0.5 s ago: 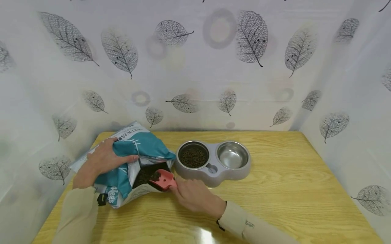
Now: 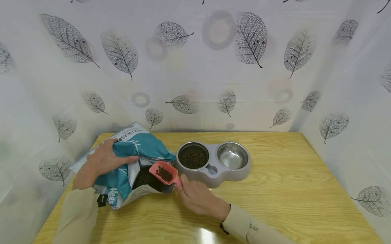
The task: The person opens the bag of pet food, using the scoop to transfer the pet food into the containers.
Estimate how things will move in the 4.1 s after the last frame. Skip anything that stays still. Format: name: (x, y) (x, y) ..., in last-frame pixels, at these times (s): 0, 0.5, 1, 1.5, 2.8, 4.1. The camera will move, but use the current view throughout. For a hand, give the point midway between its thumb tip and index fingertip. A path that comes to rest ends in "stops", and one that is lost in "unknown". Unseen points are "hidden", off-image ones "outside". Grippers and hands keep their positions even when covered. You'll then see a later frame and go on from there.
pink plastic scoop: (166, 174) (173, 173) (204, 163) (237, 153) (238, 154) (206, 166)
right hand: (178, 187) (182, 185) (212, 177) (242, 165) (248, 166) (219, 175)

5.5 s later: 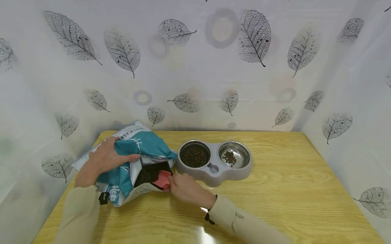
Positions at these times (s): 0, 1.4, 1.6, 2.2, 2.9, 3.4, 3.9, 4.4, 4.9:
pink plastic scoop: (163, 180) (168, 175) (169, 172) (193, 160) (237, 154) (243, 153) (244, 151) (222, 161) (187, 177)
right hand: (172, 184) (183, 184) (185, 184) (206, 172) (246, 164) (252, 166) (251, 162) (232, 173) (201, 188)

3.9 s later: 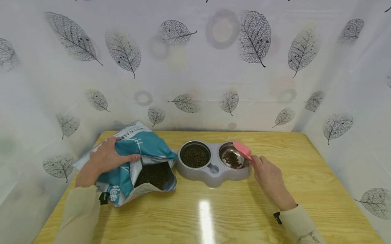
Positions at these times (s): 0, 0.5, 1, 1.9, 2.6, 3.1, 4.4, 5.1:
pink plastic scoop: (244, 151) (222, 161) (187, 177) (167, 181) (163, 179) (163, 172) (224, 154) (242, 155)
right hand: (251, 162) (233, 173) (201, 188) (176, 187) (173, 186) (178, 182) (234, 164) (250, 165)

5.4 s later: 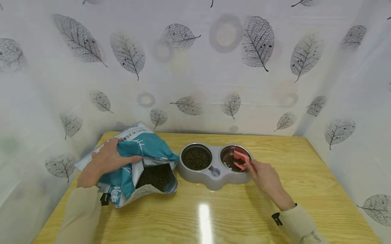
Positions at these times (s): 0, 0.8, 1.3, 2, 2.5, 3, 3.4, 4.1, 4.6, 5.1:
pink plastic scoop: (242, 160) (240, 156) (210, 168) (175, 183) (168, 182) (165, 181) (167, 180) (175, 170) (193, 163) (235, 159)
right hand: (249, 168) (249, 169) (223, 179) (188, 187) (178, 182) (175, 184) (180, 184) (190, 179) (207, 174) (246, 169)

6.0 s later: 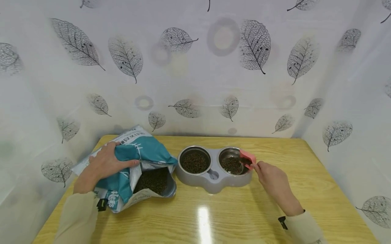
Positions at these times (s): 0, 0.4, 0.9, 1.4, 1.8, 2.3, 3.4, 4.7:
pink plastic scoop: (248, 160) (248, 159) (232, 163) (199, 179) (176, 186) (166, 188) (163, 182) (190, 165)
right hand: (257, 172) (255, 171) (242, 174) (210, 188) (184, 195) (175, 195) (175, 190) (196, 182)

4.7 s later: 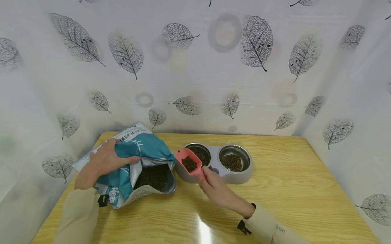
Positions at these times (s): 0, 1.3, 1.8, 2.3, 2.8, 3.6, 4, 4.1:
pink plastic scoop: (190, 163) (245, 154) (245, 154) (221, 161) (179, 179) (160, 182) stops
right hand: (197, 180) (251, 167) (251, 166) (230, 174) (190, 188) (166, 188) (167, 188) (169, 188)

